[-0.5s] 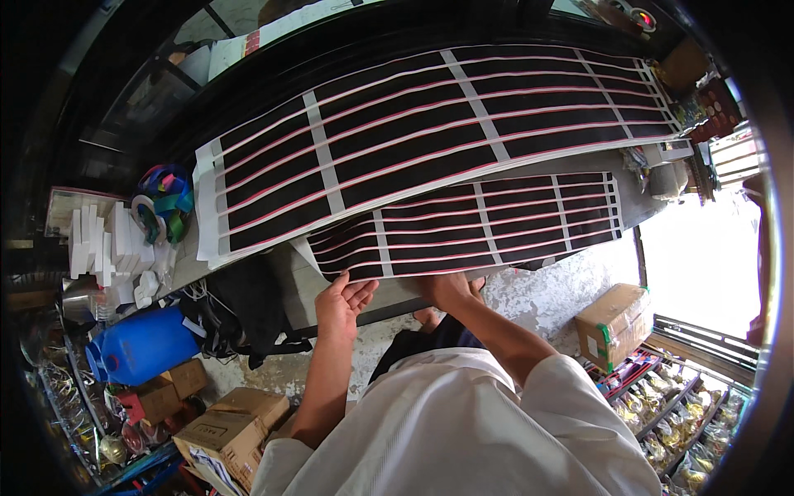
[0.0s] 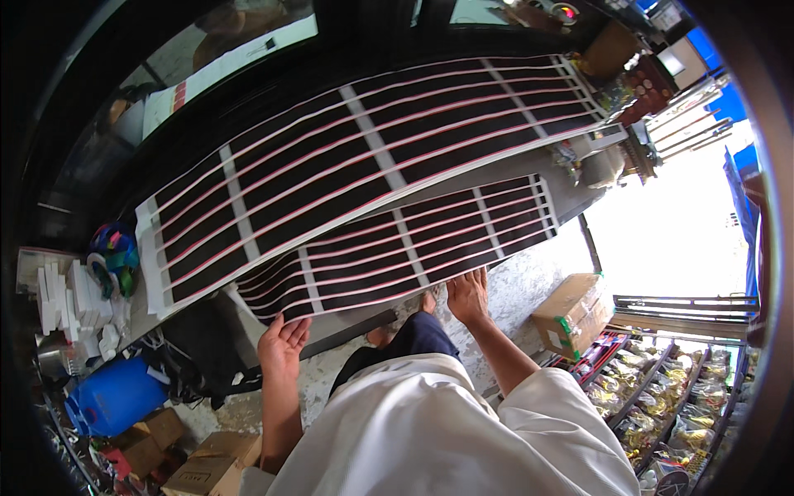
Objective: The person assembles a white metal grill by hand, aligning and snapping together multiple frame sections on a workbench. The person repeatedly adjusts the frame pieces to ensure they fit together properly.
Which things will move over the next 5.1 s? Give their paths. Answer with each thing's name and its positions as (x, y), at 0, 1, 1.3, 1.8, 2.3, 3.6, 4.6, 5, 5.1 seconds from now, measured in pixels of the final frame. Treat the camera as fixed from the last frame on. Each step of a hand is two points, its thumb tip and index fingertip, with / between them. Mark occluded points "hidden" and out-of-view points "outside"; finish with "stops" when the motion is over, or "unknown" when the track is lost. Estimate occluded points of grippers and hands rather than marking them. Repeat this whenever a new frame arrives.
left hand: (279, 314)/(288, 311) (257, 346)/(260, 338) (251, 345)/(253, 340) (254, 320)/(255, 321) (253, 327)/(257, 335) (257, 331)/(260, 329) (264, 337)/(273, 347) stops
right hand: (448, 281)/(454, 261) (534, 218)/(537, 221) (545, 221)/(551, 221) (382, 265)/(375, 255) (331, 256)/(328, 245) (251, 299)/(243, 290) (284, 368)/(278, 353) (278, 358)/(276, 351) (280, 353)/(278, 347)

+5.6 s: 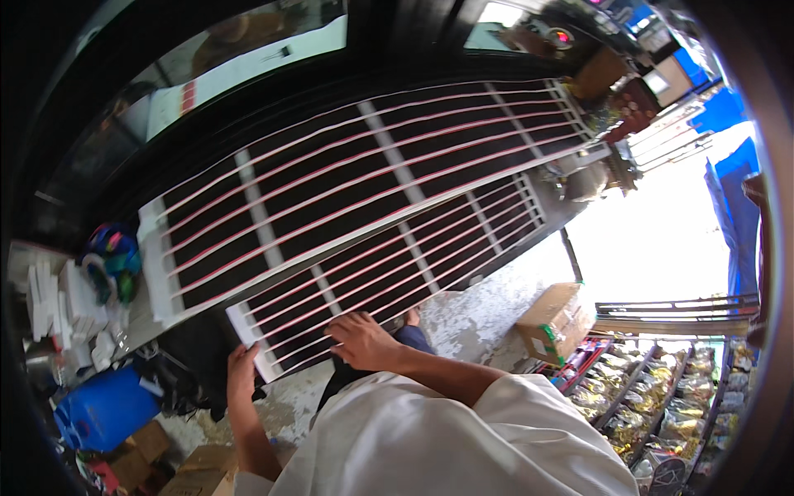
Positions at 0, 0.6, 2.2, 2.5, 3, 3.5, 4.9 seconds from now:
long black sheet with white and red stripes: (417, 259) (408, 262) (394, 377) (439, 170) (406, 148) (398, 148) (406, 144)
left hand: (255, 346)/(255, 343) (235, 346)/(236, 348) unknown
right hand: (337, 350)/(332, 331) (528, 216)/(543, 213) (582, 156)/(581, 160) (603, 103)/(600, 103) (571, 113)/(572, 118) (565, 120)/(573, 118) (440, 125)/(433, 98)

